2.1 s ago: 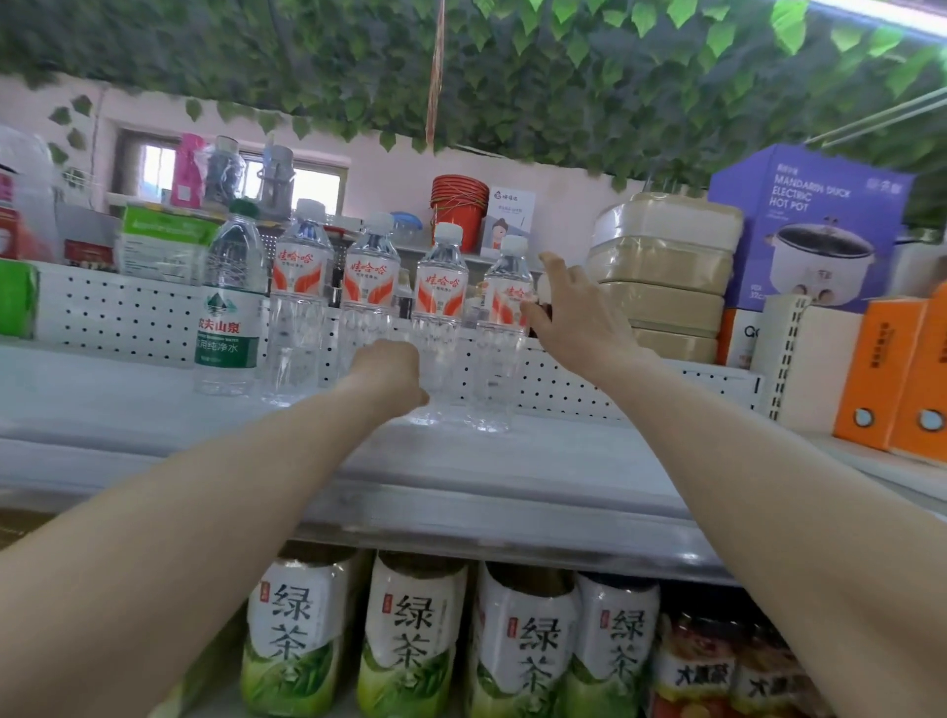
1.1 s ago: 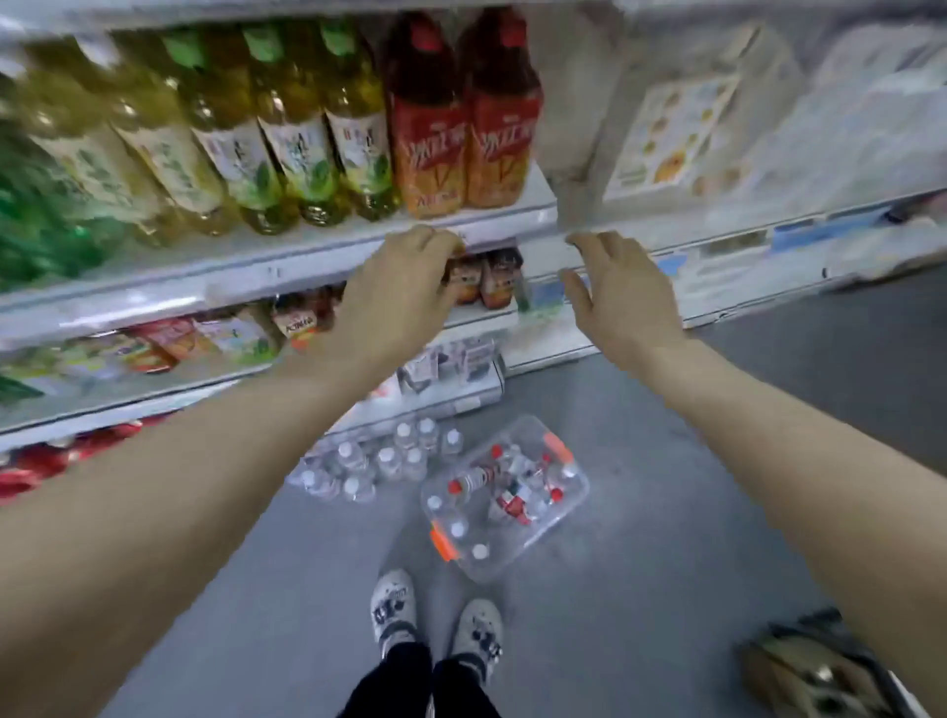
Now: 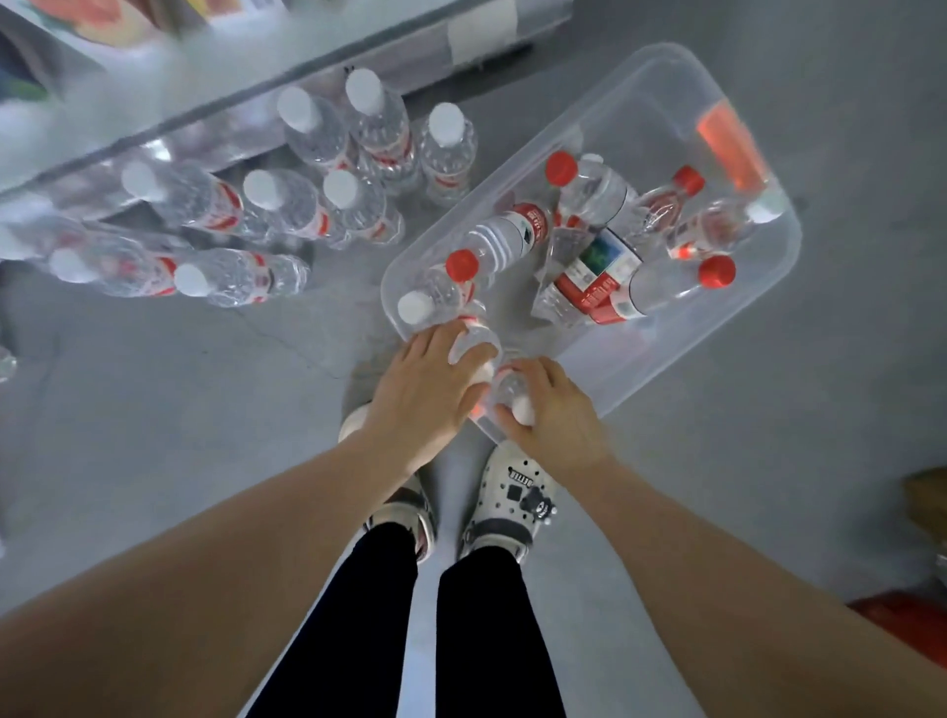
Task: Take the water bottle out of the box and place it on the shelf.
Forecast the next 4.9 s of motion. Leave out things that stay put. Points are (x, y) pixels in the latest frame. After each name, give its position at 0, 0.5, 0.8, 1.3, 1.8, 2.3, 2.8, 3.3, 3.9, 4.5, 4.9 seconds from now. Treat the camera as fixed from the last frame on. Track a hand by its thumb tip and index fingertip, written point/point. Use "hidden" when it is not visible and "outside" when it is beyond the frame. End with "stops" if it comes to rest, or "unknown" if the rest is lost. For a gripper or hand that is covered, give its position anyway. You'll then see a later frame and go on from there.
white-capped Wahaha water bottle: (512, 394) (577, 382) outside hidden hidden hidden hidden hidden hidden hidden hidden
left hand: (479, 391)/(485, 350) (450, 400)/(465, 349) outside/(606, 370) unknown
right hand: (488, 403)/(511, 380) (605, 388)/(627, 336) unknown

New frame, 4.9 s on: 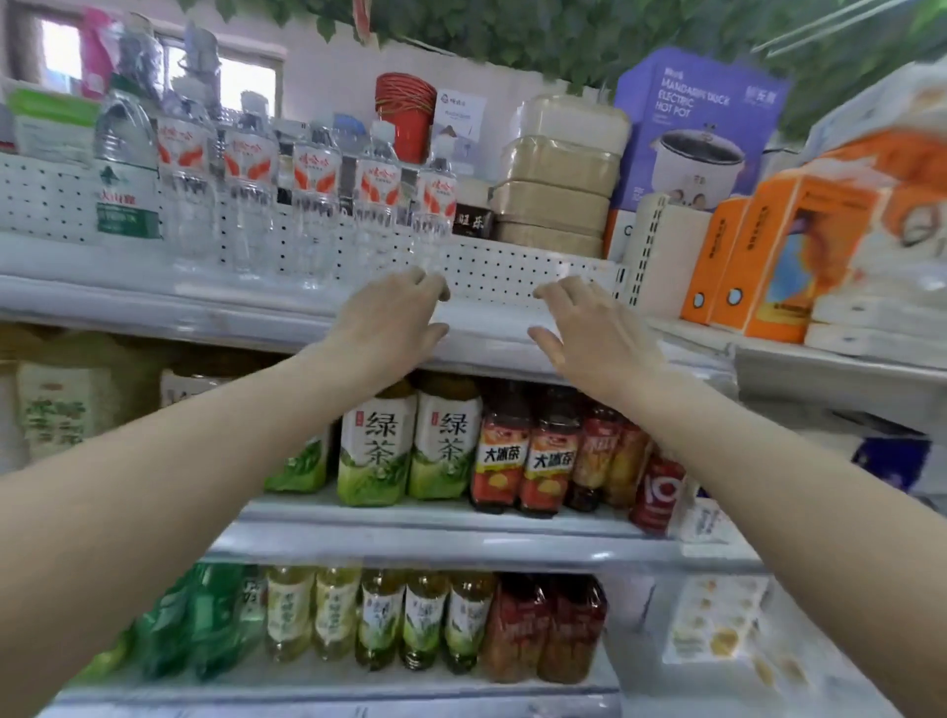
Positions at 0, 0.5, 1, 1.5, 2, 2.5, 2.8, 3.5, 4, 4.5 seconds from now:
white-capped Wahaha water bottle: outside outside outside outside outside outside outside outside (636, 527) (545, 200)
left hand: (448, 323)/(443, 291) (560, 644)/(566, 588) outside outside outside outside outside outside (586, 649)/(570, 590) (421, 282)/(414, 244)
right hand: (533, 323)/(539, 285) (679, 690)/(676, 630) outside outside outside outside outside (669, 684)/(690, 647) (628, 477)/(638, 414) (544, 132)/(600, 122)

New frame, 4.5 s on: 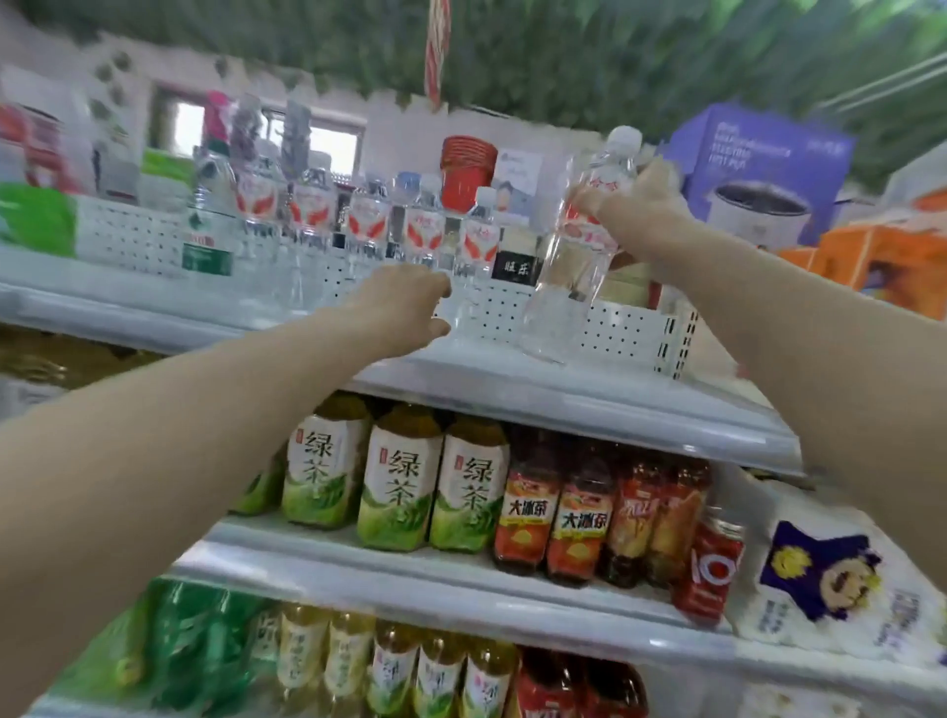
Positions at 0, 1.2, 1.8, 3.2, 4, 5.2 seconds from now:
white-capped Wahaha water bottle: (579, 247) (533, 283) (524, 279) hidden hidden hidden
left hand: (450, 323)/(446, 286) (473, 332)/(443, 304) (468, 332)/(442, 302) outside/(531, 678) outside outside
right hand: (575, 182)/(636, 172) (506, 227)/(562, 212) (513, 230)/(541, 194) outside/(675, 712) outside outside

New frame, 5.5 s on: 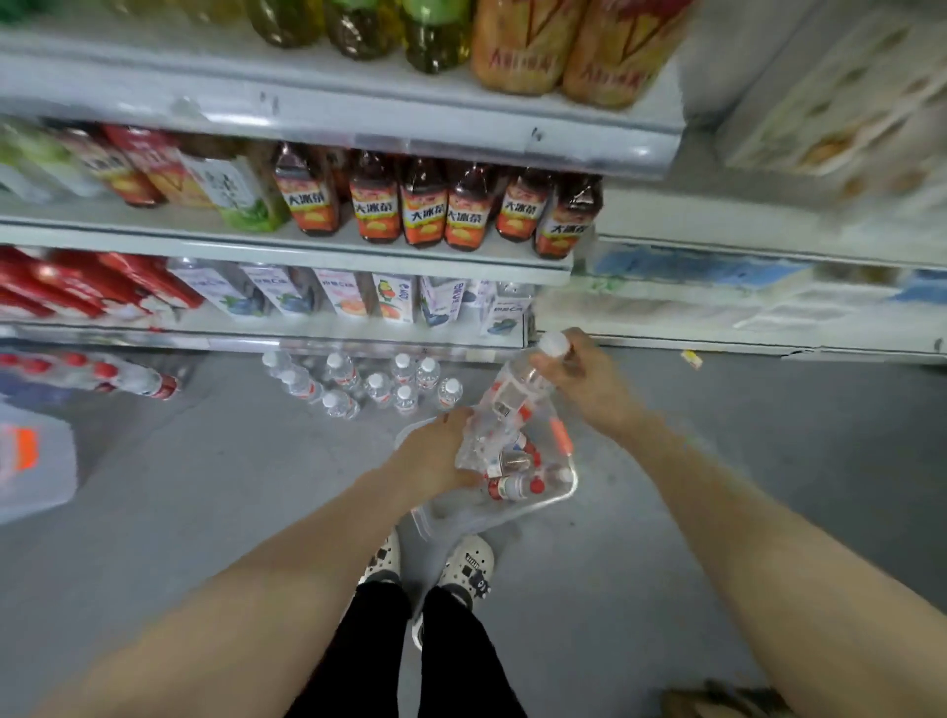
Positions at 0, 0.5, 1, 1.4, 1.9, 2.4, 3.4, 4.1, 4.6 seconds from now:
white-capped Wahaha water bottle: (507, 406) (687, 236) hidden hidden hidden hidden hidden hidden hidden
left hand: (483, 478)/(477, 412) (616, 425)/(577, 314) unknown
right hand: (527, 356)/(542, 354) outside/(835, 70) unknown

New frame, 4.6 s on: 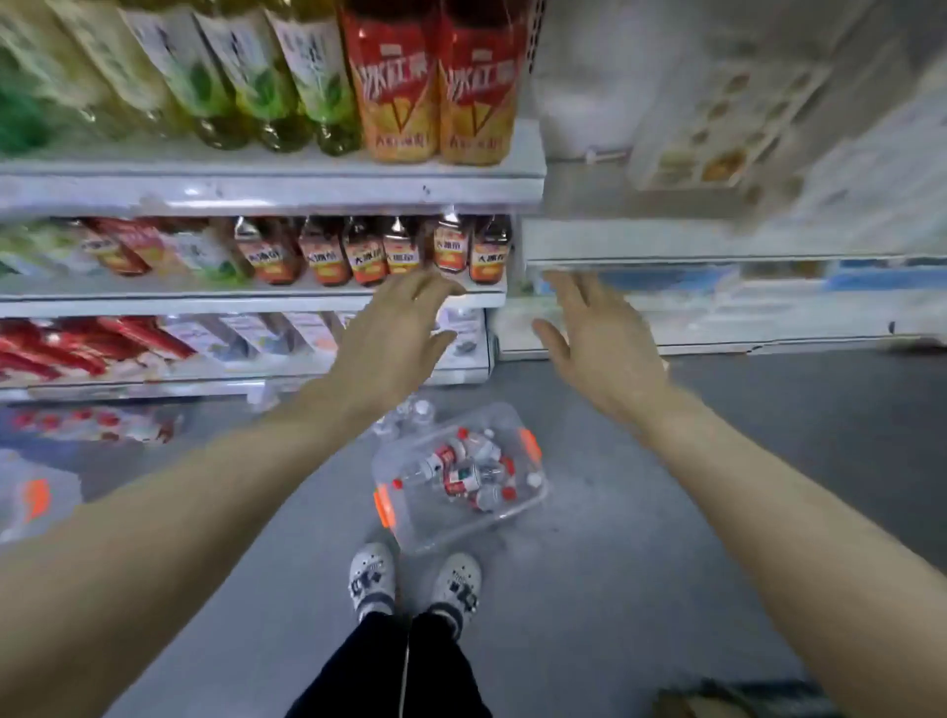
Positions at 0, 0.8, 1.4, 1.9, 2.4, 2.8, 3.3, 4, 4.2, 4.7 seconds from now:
red-capped Nongfu Spring water bottle: (493, 497) (493, 497) (487, 498) (457, 447) (381, 266) (69, 60) hidden hidden hidden hidden
left hand: (446, 337)/(451, 294) (416, 525)/(420, 505) (396, 523)/(406, 507) (411, 507)/(419, 457) (402, 393)/(381, 303) (118, 283)/(116, 180) unknown
right hand: (541, 320)/(553, 278) (485, 498)/(485, 478) (500, 496)/(501, 488) (474, 423)/(472, 394) (305, 171)/(364, 117) outside unknown

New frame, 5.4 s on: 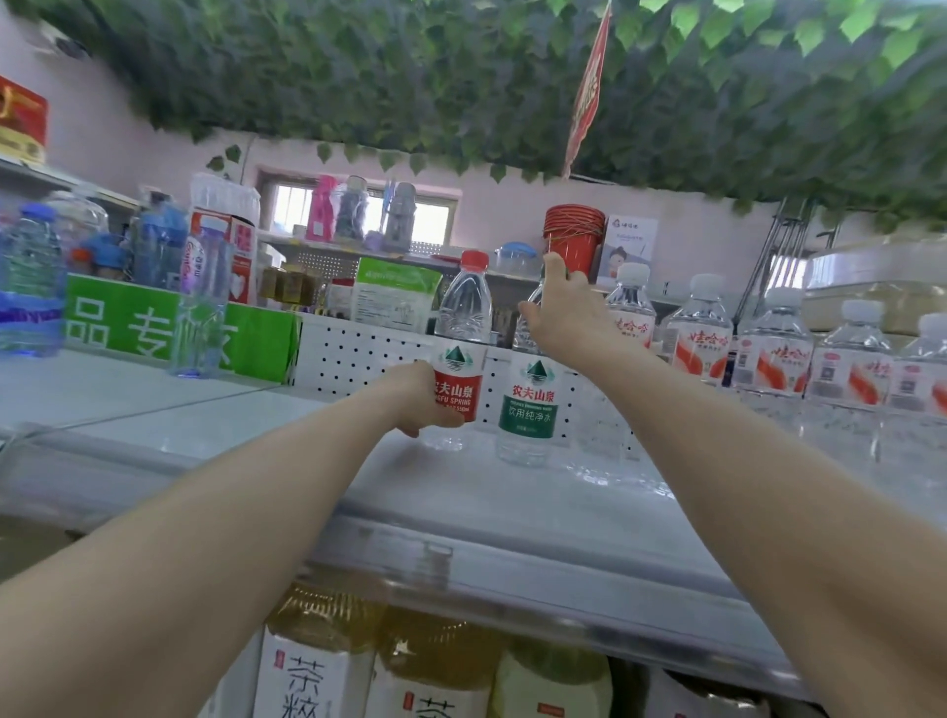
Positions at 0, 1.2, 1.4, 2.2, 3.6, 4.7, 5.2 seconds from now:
left hand: (462, 421)/(444, 404) (455, 412)/(426, 359) (449, 407)/(435, 335) outside unknown
right hand: (525, 302)/(547, 255) (538, 306)/(553, 248) (561, 333)/(570, 281) unknown

